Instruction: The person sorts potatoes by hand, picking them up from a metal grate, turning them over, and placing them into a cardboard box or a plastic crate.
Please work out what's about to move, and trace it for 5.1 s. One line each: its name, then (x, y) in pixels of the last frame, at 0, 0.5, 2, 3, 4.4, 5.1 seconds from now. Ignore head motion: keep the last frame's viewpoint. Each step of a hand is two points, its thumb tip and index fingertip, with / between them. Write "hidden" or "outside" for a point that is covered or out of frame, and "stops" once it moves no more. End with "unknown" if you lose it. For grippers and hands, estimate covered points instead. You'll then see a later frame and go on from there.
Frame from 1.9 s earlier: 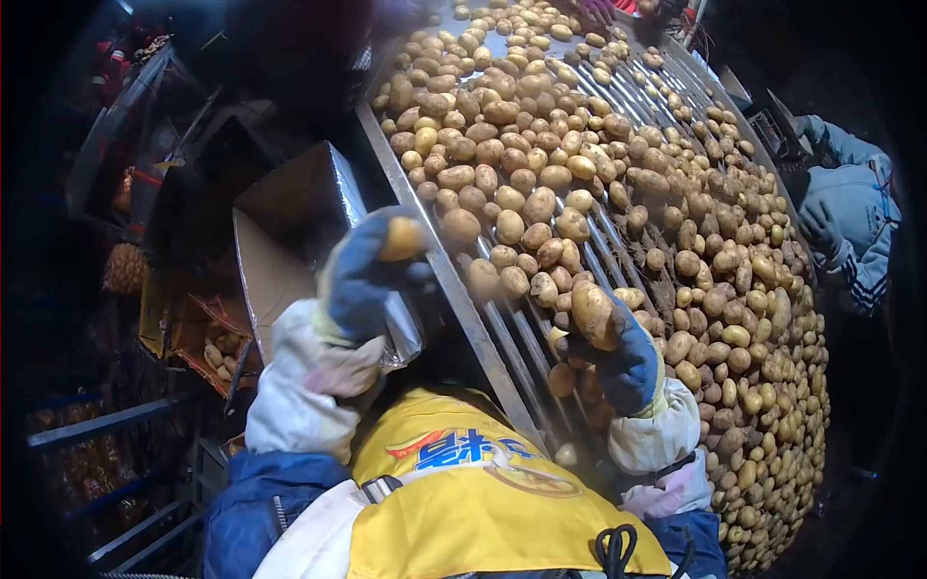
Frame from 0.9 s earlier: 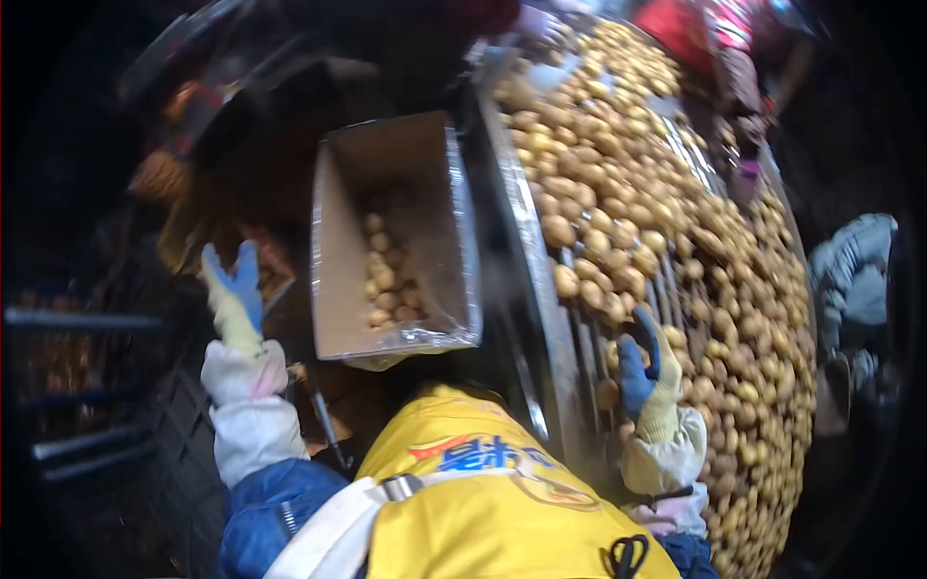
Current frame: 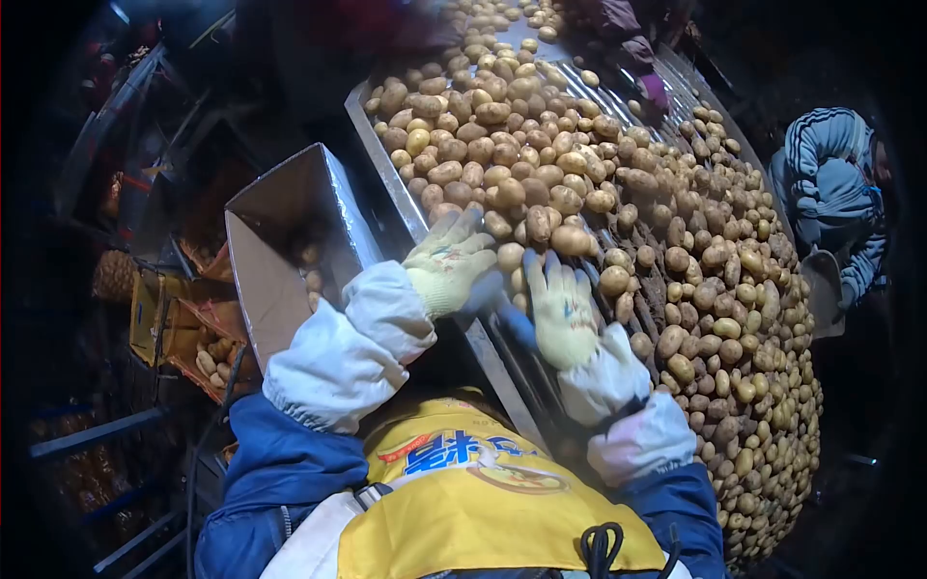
small tan potato: hidden hidden (444, 207) (312, 288) hidden hidden
left hand: (477, 278)/(493, 257) (496, 280)/(503, 265) (394, 242)/(417, 229) (297, 240)/(323, 241) (514, 318)/(545, 279) (457, 166)/(467, 142)
right hand: (520, 313)/(539, 259) (577, 259)/(580, 223) (445, 232)/(453, 204) (550, 274)/(554, 236) (599, 302)/(588, 262) (479, 167)/(479, 115)

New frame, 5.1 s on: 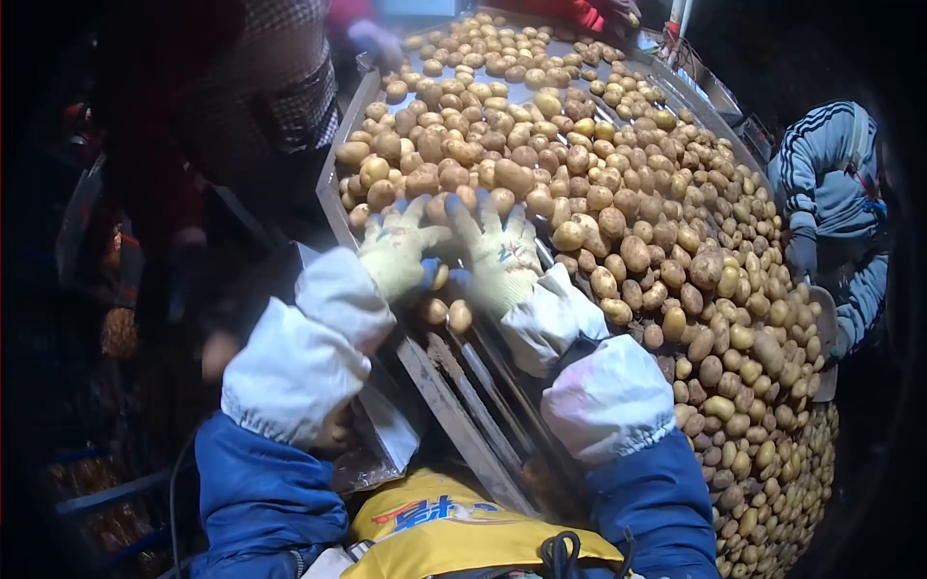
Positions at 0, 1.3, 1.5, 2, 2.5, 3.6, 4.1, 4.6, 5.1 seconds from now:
blemished brown potato: hidden hidden hidden hidden hidden (315, 475) (198, 477) hidden hidden
small pale potato: hidden hidden hidden hidden hidden hidden hidden (254, 525) (171, 406)
left hand: (438, 272)/(449, 237) (470, 297)/(451, 262) (469, 299)/(451, 265) (449, 287)/(437, 257) (430, 299)/(448, 284) (296, 491)/(344, 470) (198, 490)/(225, 480) (241, 529)/(243, 509) (177, 409)/(171, 398)
right hand: (464, 268)/(459, 206) (540, 289)/(542, 279) (552, 295)/(559, 291) (529, 256)/(531, 249) (496, 196)/(478, 145) (367, 493)/(350, 419) (434, 453)/(397, 417) (435, 449)/(402, 415) (440, 452)/(406, 418)

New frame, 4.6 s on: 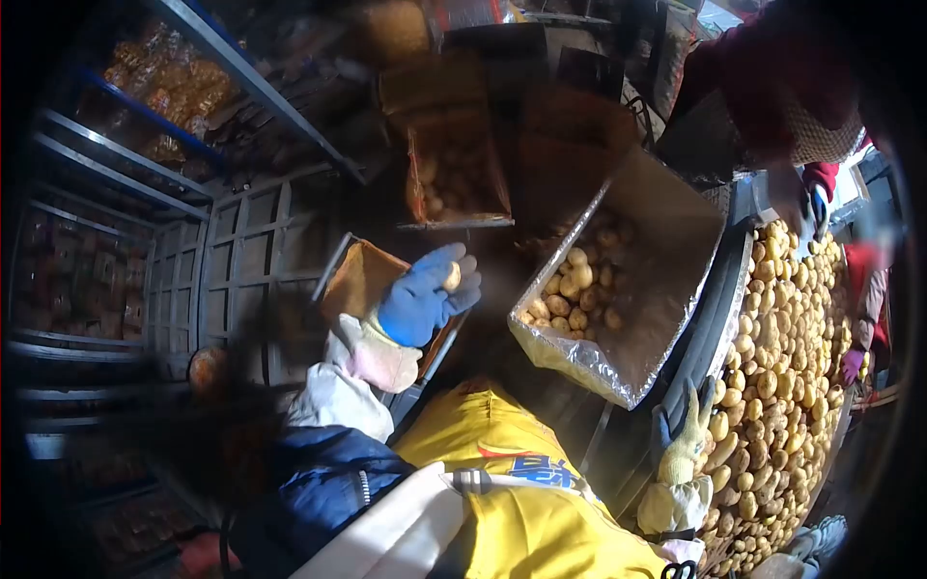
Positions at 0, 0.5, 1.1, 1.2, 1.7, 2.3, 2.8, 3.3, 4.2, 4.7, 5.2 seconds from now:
small pale potato: (450, 276) (566, 131) hidden hidden hidden hidden hidden hidden hidden hidden hidden
long potato: hidden hidden hidden hidden hidden (786, 381) (786, 381) (788, 378) (793, 372) (694, 342) (491, 265)
round brown potato: hidden hidden hidden hidden hidden hidden hidden hidden (804, 442) (735, 443) (698, 427)
left hand: (437, 263)/(459, 254) (571, 141)/(573, 130) (698, 460)/(731, 439) (689, 478)/(722, 460) (734, 388)/(759, 385) (744, 421)/(744, 413) (776, 354)/(777, 341) (765, 384)/(764, 379) (807, 374)/(796, 381) (713, 323)/(701, 355) (484, 242)/(502, 241)
right hand: (661, 417)/(691, 381) (662, 423)/(690, 385) (685, 495)/(723, 472) (682, 504)/(719, 484) (735, 448)/(747, 429) (777, 425)/(783, 413) (763, 412)/(778, 397) (803, 361)/(811, 352) (822, 450)/(815, 419) (768, 431)/(745, 408) (733, 401)/(706, 392)

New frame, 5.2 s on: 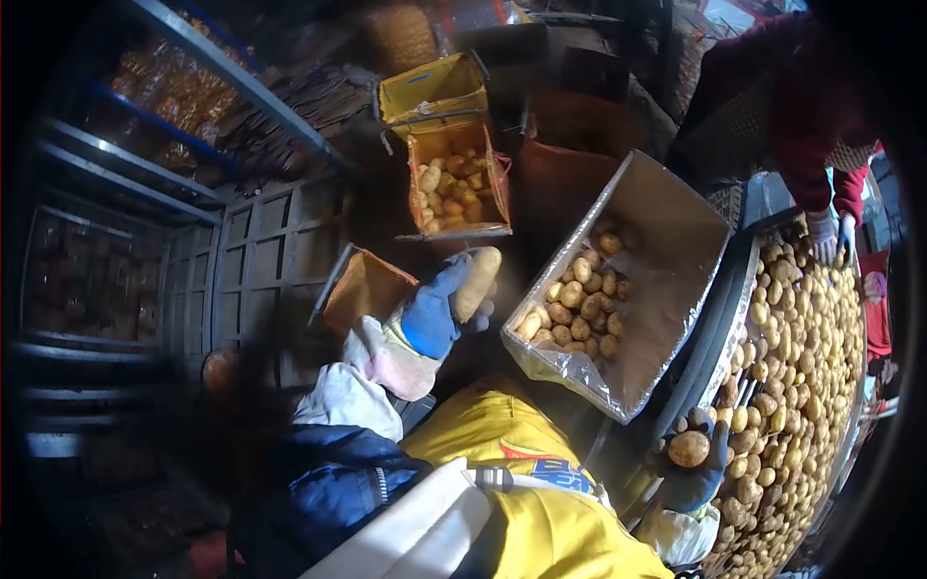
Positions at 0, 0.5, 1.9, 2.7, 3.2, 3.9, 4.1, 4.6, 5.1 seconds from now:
left hand: (468, 261)/(489, 258) (431, 295)/(426, 285) (759, 375)/(760, 357) (764, 357)/(762, 363) (772, 360)/(770, 352) (778, 367)/(770, 364) stops
right hand: (726, 424)/(699, 413) (722, 421)/(693, 405) (768, 381)/(785, 359) (765, 386)/(781, 369) (797, 335)/(812, 322) (786, 395)/(807, 374) (795, 359)/(811, 343) (822, 308)/(821, 302) (821, 304)/(824, 301)

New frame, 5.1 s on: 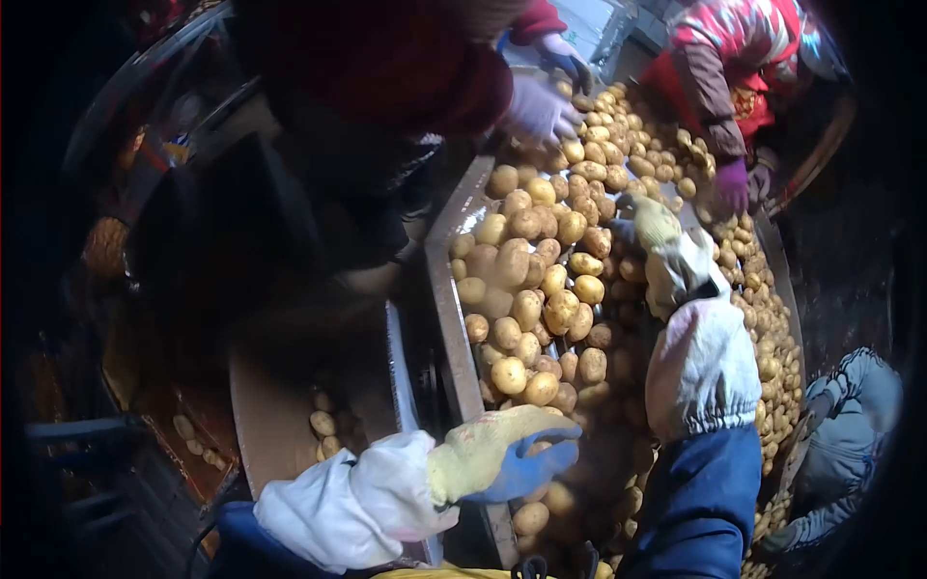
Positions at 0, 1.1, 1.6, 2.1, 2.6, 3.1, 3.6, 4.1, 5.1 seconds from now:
small yellow potato: hidden outside (199, 555) (202, 530) (255, 560) hidden hidden hidden hidden
spotted oval potato: hidden outside (228, 565) hidden hidden hidden hidden hidden hidden
left hand: (570, 455)/(568, 430) (278, 561)/outside (172, 539)/(200, 544) (209, 534)/(198, 505) (229, 542)/(241, 541) (421, 535)/(431, 505) (541, 488)/(549, 444) (548, 495)/(564, 445) (517, 416)/(544, 431)
right hand: (625, 211)/(627, 198) outside (475, 570)/(462, 547) (478, 560)/(466, 537) (473, 565)/(460, 545) (532, 569)/(548, 539) (610, 425)/(606, 391) (627, 283)/(626, 245) (548, 288)/(563, 252)

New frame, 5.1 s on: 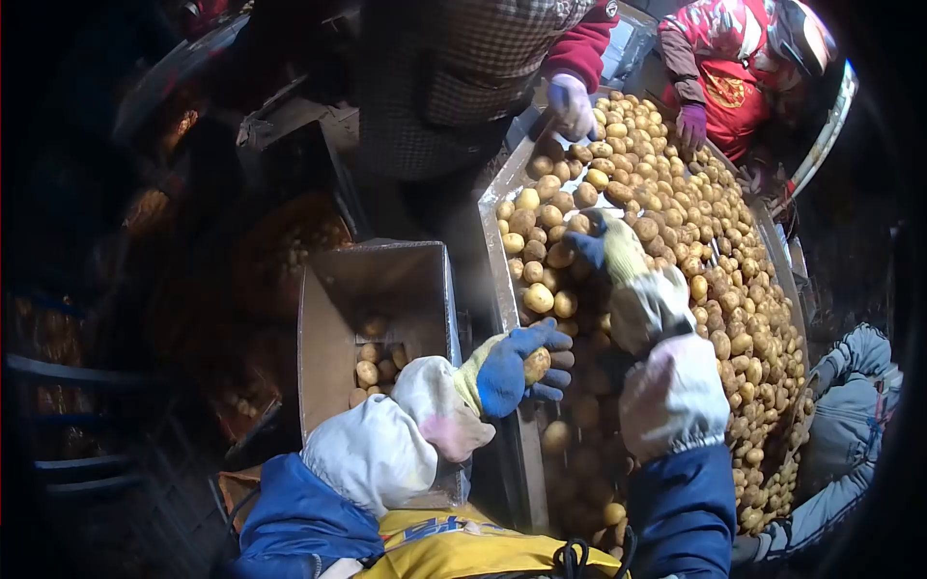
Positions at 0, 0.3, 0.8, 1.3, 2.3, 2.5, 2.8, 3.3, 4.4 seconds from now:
large golden potato: (535, 365) (526, 351) (495, 355) (472, 365) (454, 379) (456, 377) (460, 381) (436, 390) (321, 448)
left hand: (547, 319)/(567, 342) (522, 306)/(564, 319) (484, 313)/(523, 312) (464, 315)/(504, 331) (445, 334)/(483, 344) (448, 333)/(487, 342) (452, 337)/(490, 345) (425, 345)/(460, 349) (284, 434)/(314, 416)
right hand: (569, 235)/(581, 214) (547, 344)/(540, 297) (539, 283)/(538, 257) (530, 231)/(530, 212) (598, 316)/(598, 289) (604, 319)/(604, 303) (585, 302)/(589, 298) (596, 221)/(592, 207) (561, 462)/(559, 440)

